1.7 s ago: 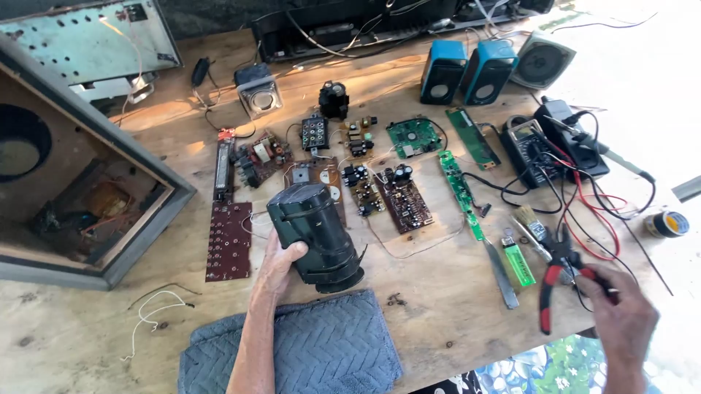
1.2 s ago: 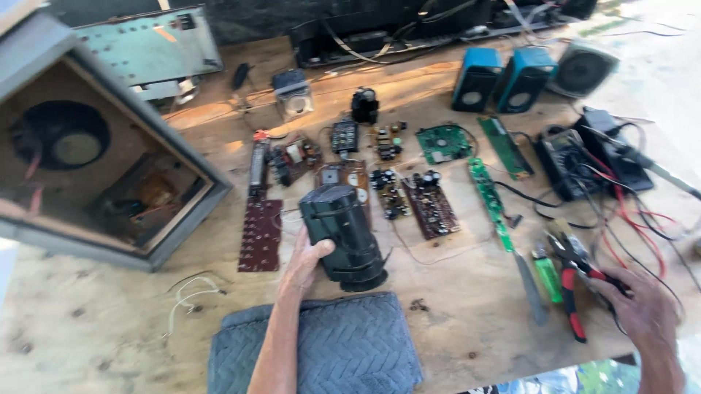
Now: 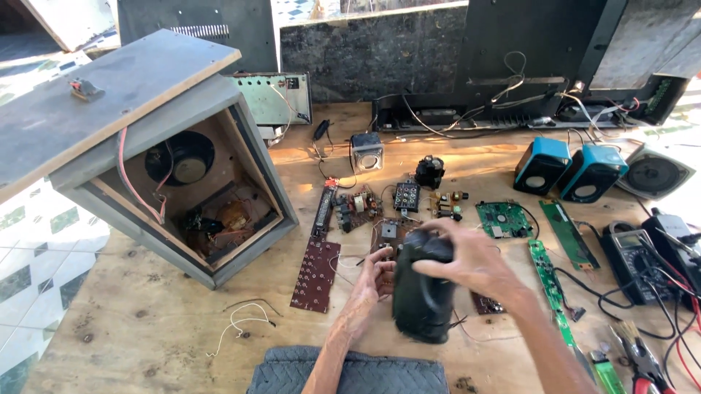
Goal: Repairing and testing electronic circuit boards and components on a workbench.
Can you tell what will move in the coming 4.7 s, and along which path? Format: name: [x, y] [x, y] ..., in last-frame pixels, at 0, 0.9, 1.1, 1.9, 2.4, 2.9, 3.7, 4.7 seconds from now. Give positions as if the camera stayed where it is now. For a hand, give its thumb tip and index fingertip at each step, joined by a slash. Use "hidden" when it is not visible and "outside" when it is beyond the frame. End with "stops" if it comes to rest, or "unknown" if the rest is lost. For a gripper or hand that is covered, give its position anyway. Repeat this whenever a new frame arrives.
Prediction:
black speaker: [424, 286] [486, 149] [484, 146] [479, 155] [479, 164] stops
small dark scraps: [466, 384] [466, 384] [466, 384] [466, 384] [466, 384] [466, 384] [461, 383] outside
left hand: [380, 270]/[392, 252] [386, 276]/[395, 253] [386, 275]/[395, 252] [389, 276]/[396, 253] [393, 280]/[395, 254] [393, 280]/[394, 254] [393, 280]/[396, 254] [400, 284]/[402, 257]
right hand: [418, 270]/[421, 232] [489, 154]/[494, 113] [511, 145]/[498, 112] [504, 147]/[470, 126] [487, 166]/[485, 142] [469, 389]/[463, 358] [465, 391]/[467, 379] outside

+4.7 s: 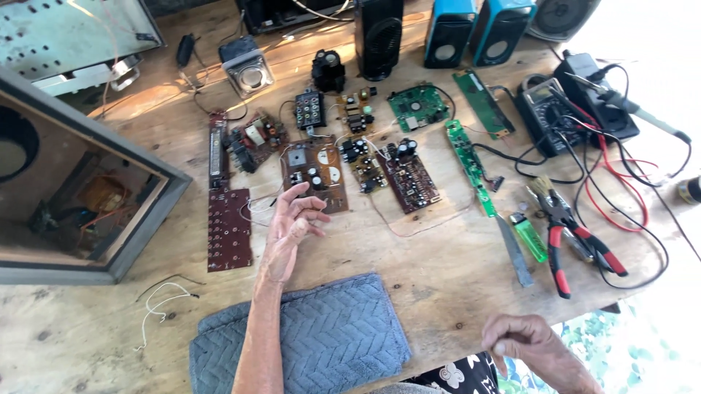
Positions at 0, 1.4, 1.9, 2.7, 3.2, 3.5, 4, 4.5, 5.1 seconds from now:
small dark scraps: [486, 350] [524, 368] hidden hidden hidden hidden hidden hidden hidden
left hand: [306, 218]/[307, 185] [337, 234]/[350, 239] [346, 242]/[358, 242] [356, 241]/[363, 229] [354, 239]/[363, 229] [350, 240]/[360, 229] [350, 239]/[362, 227] [350, 237]/[360, 227] [346, 235]/[359, 220]
right hand: [491, 347]/[486, 349] [525, 366]/[518, 364] [543, 356]/[533, 355] outside [585, 356]/[571, 372] [670, 290]/[676, 292] [632, 215]/[623, 206] [624, 207]/[631, 205] [484, 186]/[483, 182]

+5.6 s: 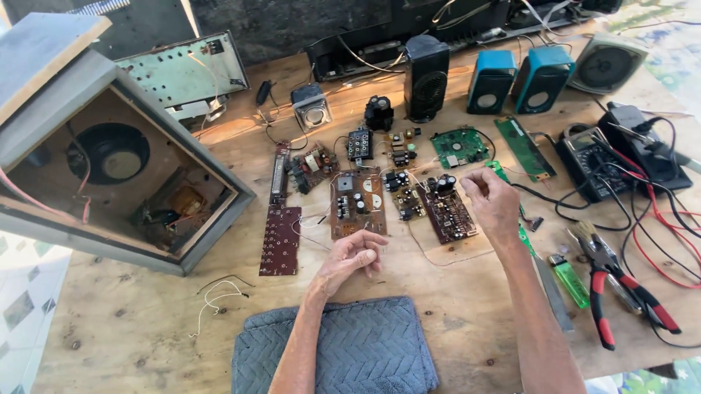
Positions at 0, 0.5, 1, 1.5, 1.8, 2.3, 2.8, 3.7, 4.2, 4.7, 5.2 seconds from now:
red and black pliers: [610, 277] [610, 277] [610, 277] [610, 277] [610, 277] [610, 277] [610, 277] [617, 289] [618, 286] [646, 271] [648, 266]
left hand: [378, 252]/[388, 240] [385, 259]/[389, 250] [406, 207]/[402, 199] [411, 214]/[408, 202] [410, 217]/[409, 208] stops
right hand: [463, 180]/[464, 182] [460, 191]/[461, 186] [457, 192]/[457, 186] [459, 194]/[458, 185] [458, 197]/[457, 191] [457, 200]/[458, 194] [458, 198]/[456, 191] [591, 311]/[632, 274] [607, 321]/[637, 278] [648, 306]/[670, 267] [594, 271]/[618, 250]

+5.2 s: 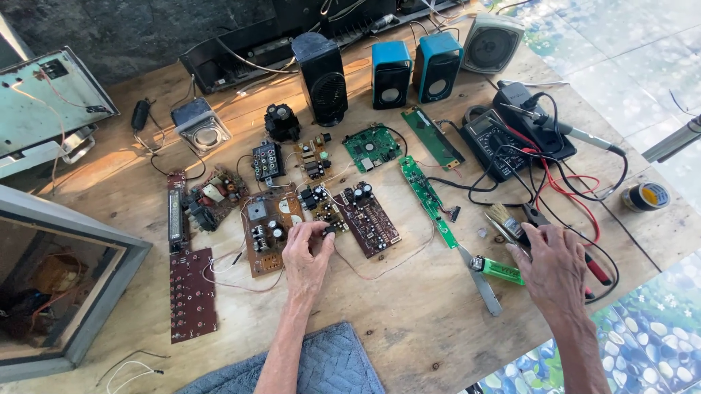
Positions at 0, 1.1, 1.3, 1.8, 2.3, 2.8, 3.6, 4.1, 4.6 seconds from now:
green lighter: [498, 270] [500, 264] [494, 253] [514, 264] stops
flat metal blade: [482, 283] [482, 283] [476, 270] [489, 273] [502, 276] stops
long narrow green circuit board: [428, 201] [428, 201] [428, 201] [428, 201] [425, 189] [416, 196] stops
right hand: [512, 250]/[528, 226] [486, 268]/[496, 249] [471, 283]/[477, 262] [454, 223]/[454, 214] [423, 206]/[433, 182] [411, 210]/[421, 185] [412, 209]/[416, 189] [412, 208]/[417, 180] [410, 208]/[414, 185]

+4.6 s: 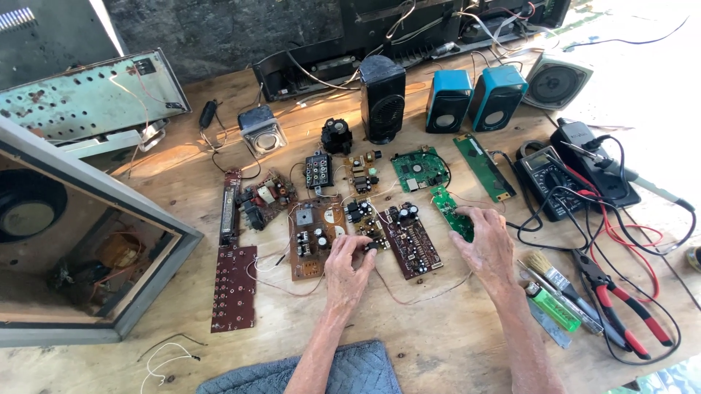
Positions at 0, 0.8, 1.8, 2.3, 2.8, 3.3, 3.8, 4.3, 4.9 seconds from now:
long narrow green circuit board: [456, 222] [462, 221] [468, 231] stops
left hand: [374, 250]/[370, 244] [372, 253]/[370, 246] [375, 252]/[371, 250] [385, 264]/[371, 239] [383, 262]/[373, 241] [385, 265]/[370, 251] [382, 262]/[374, 253] [383, 260]/[376, 252] [385, 257]/[379, 251]
right hand: [452, 236]/[458, 213] [457, 230]/[468, 210] [418, 225]/[417, 214] [410, 230]/[408, 225] [385, 244]/[382, 239] [388, 242]/[387, 243] stops

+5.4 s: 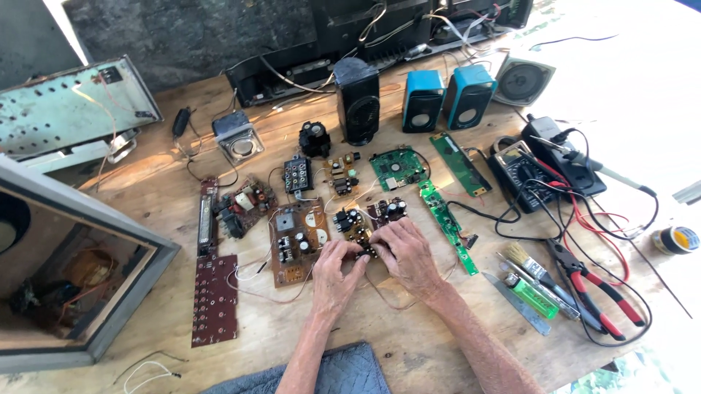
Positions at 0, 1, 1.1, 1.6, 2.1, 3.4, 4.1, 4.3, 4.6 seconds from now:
small round flux tin: hidden hidden hidden [686, 241] [671, 246] [674, 279] stops
black soldering iron cord: [655, 210] [655, 210] [655, 210] [655, 210] [655, 210] [655, 210] [655, 210] [659, 211] [646, 157]
right hand: [373, 242]/[372, 242] [377, 241]/[380, 238] [384, 237]/[386, 233] [662, 235]/outside [644, 250]/[662, 233] [586, 207]/[593, 197] [518, 214]/[511, 206] [571, 198]/[572, 186] [688, 184]/[663, 167]

